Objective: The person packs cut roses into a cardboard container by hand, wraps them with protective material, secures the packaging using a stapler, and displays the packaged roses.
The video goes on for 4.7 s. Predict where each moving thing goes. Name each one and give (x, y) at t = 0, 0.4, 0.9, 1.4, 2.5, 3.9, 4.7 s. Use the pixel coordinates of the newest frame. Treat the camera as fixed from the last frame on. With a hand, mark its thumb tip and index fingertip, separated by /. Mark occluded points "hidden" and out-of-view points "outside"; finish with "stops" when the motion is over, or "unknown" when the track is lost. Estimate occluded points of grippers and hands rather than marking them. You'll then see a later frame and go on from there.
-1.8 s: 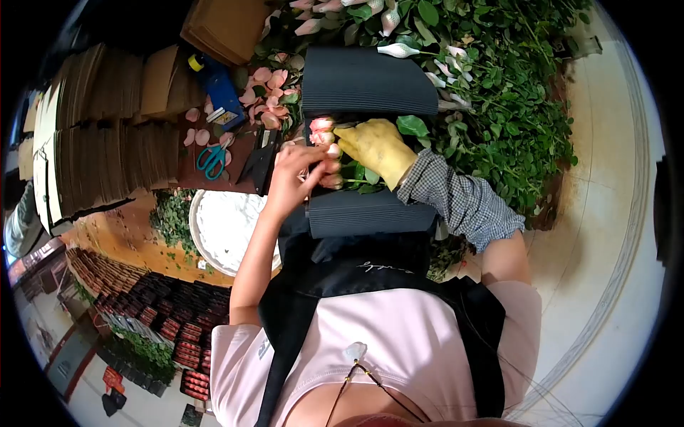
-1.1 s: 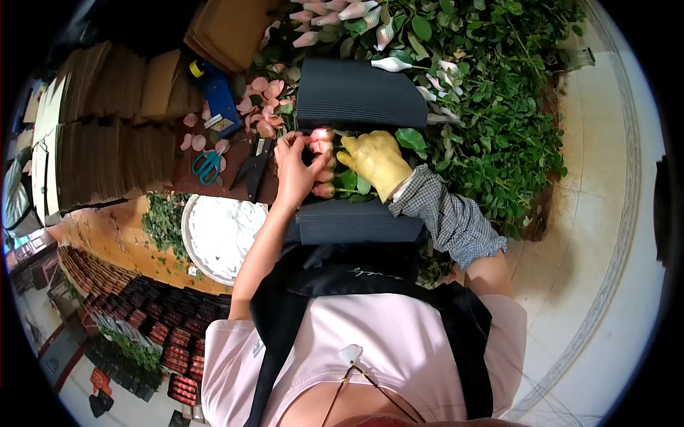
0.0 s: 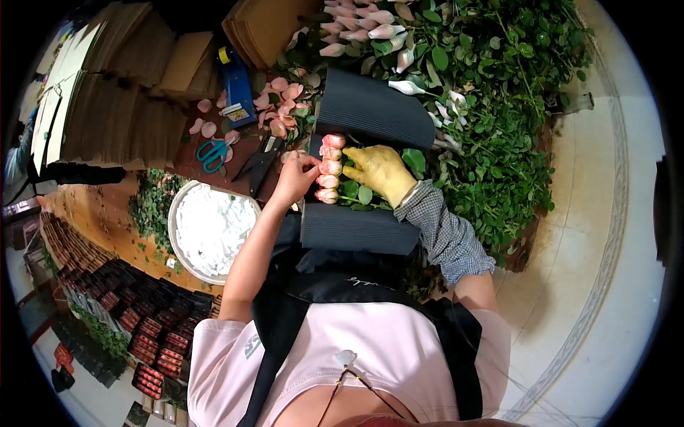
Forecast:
black corrugated wrapping sheet: (367, 155) (367, 155) (367, 155) (367, 155) (363, 191) (360, 187) (357, 174)
small brown cardboard divider: hidden hidden hidden hidden (194, 55) (337, 168) (339, 165)
left hand: (319, 166)/(316, 165) (329, 156)/(316, 148) (321, 154)/(310, 148) (346, 171)/(336, 166) (199, 66)/(179, 62) (362, 262)/(370, 239) (337, 186)/(336, 177)
right hand: (346, 170)/(348, 152) (352, 168)/(350, 149) (347, 161)/(346, 140) (435, 119)/(443, 99) (352, 194)/(342, 153) (345, 196)/(341, 149) (467, 102)/(451, 60)

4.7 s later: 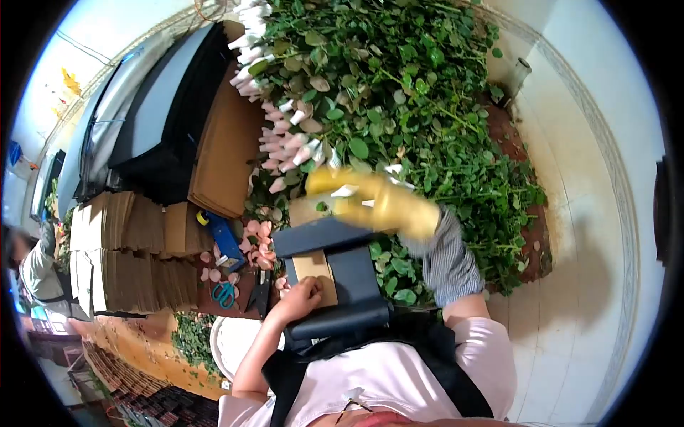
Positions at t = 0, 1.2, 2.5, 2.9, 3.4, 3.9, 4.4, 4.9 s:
long-stemmed pink rose: hidden (385, 292) (359, 301) stops
long-stemmed pink rose: hidden hidden (336, 114) (375, 275) (406, 289) (396, 277) (365, 287) (365, 287)
long-stemmed pink rose: hidden hidden (308, 102) (337, 236) (375, 259) (377, 268) (363, 256) (369, 269)
right hand: (337, 213)/(314, 185) (458, 271)/(452, 265) (365, 96)/(363, 101) (400, 210)/(388, 207) (432, 257)/(428, 252) (424, 263)/(418, 260) (416, 259)/(409, 251) (404, 271)/(398, 267)

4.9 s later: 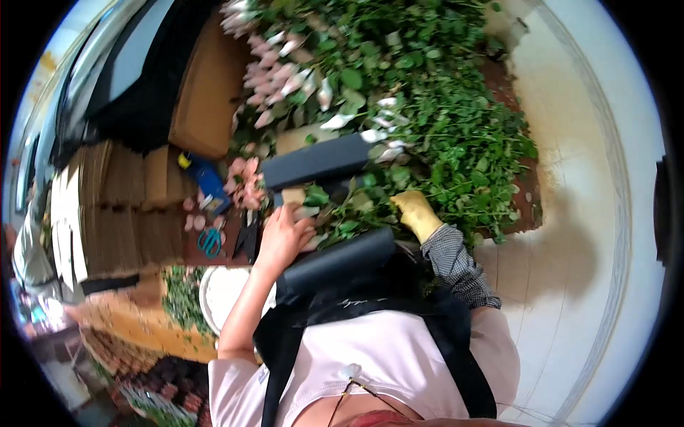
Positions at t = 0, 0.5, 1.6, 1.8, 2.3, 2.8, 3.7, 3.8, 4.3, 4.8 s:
long-stemmed pink rose: hidden hidden (329, 57) (337, 116) (363, 183) (354, 193) (347, 192) stops
long-stemmed pink rose: hidden hidden hidden hidden hidden hidden (315, 32) (319, 38) (419, 16) (325, 69)
white foam bud net: hidden hidden (246, 95) (255, 172) (306, 218) (298, 203) stops
left hand: (310, 234)/(308, 220) (311, 234)/(304, 205) stops
right hand: (399, 208)/(392, 203) (397, 215)/(388, 197) (364, 55)/(356, 52) (386, 87)/(377, 93) (417, 166)/(398, 165) (389, 193)/(384, 190) (357, 52)/(355, 46) (365, 60)/(360, 54) (488, 54)/(486, 40) (366, 79)/(365, 64)

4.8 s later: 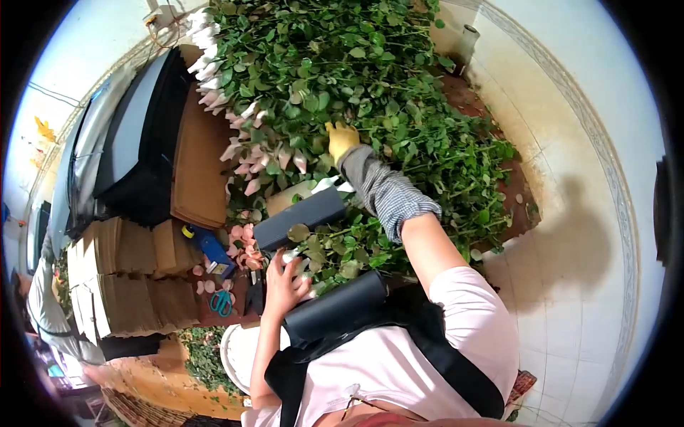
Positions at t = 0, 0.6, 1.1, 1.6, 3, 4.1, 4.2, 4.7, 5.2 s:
long-stemmed pink rose: (294, 133) (277, 139) stops
long-stemmed pink rose: hidden (307, 100) (305, 160) (310, 239) (310, 239) (310, 239) (310, 239) (308, 231) (308, 233)
white foam bud net: hidden hidden hidden (292, 271) (292, 271) (284, 270) (254, 278) hidden hidden
white foam bud net: (291, 256) (291, 256) (291, 256) (291, 256) (291, 256) (291, 256) (291, 256) (269, 265) hidden
white foam bud net: hidden hidden (236, 187) (280, 249) stops
left hand: (307, 280)/(298, 259) (308, 282)/(298, 259) (309, 281)/(294, 257) (306, 281)/(297, 262) (296, 296)/(292, 300) (275, 272)/(273, 277) (248, 278)/(253, 280) (258, 271)/(261, 272) (281, 261)/(276, 265)
right hand: (334, 133)/(331, 119) (352, 85)/(349, 78) (437, 147)/(427, 135) (401, 235)/(394, 206) (324, 287)/(323, 283) (315, 257)/(317, 257) (316, 257)/(319, 256) (316, 242)/(317, 240) (311, 242)/(315, 238)

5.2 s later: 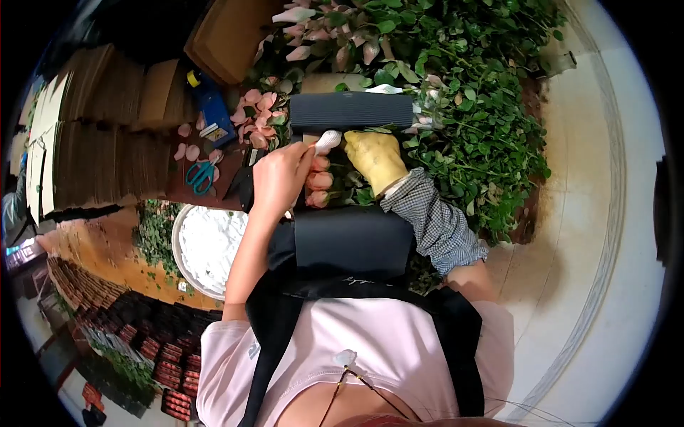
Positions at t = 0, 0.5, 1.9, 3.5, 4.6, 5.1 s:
black corrugated wrapping sheet: (353, 184) (353, 184) (353, 184) (347, 170) (344, 177) (349, 170)
small brown cardboard divider: hidden hidden hidden hidden (156, 100) (321, 166)
white foam bud net: (327, 141) (215, 220) hidden hidden hidden hidden
left hand: (312, 153)/(301, 155) (221, 223)/(206, 216) (314, 158)/(302, 140) (301, 152)/(303, 149) (170, 125)/(130, 112) (318, 169)/(311, 171)
right hand: (346, 144)/(352, 142) (344, 149)/(351, 142) (333, 166)/(335, 152) (484, 246)/(456, 179) (338, 178)/(322, 144) (342, 174)/(331, 160)

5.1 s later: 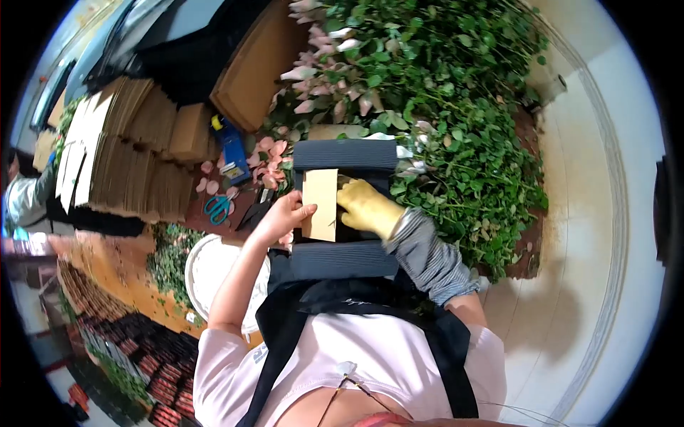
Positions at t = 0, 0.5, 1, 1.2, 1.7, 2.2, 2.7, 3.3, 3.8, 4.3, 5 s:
black corrugated wrapping sheet: (344, 208) (341, 213) (343, 194) (343, 193) (341, 207) stops
long-stemmed pink rose: (358, 70) (358, 70) (364, 79) (373, 77) (391, 234) (377, 235) stops
long-stemmed pink rose: hidden hidden hidden hidden hidden (387, 13) (386, 23) (389, 210) (408, 205) (385, 231) (383, 222)
left hand: (316, 205)/(311, 208) (328, 228)/(310, 211) (328, 250)/(326, 224) (329, 250)/(326, 226) (327, 239)/(333, 217) (326, 235)/(328, 221) (321, 239)/(328, 220) (322, 234)/(327, 221) (324, 236)/(331, 203) (323, 218)/(328, 206) (325, 234)/(332, 205)
right hand: (337, 210)/(328, 198) (338, 217)/(327, 188) (406, 87)/(404, 71) (415, 83)/(407, 79) (429, 238)/(425, 228) (416, 29)/(420, 15) (424, 53)/(418, 53) (451, 223)/(443, 218) (476, 221)/(474, 208) (435, 244)/(438, 239) (421, 239)/(428, 215)

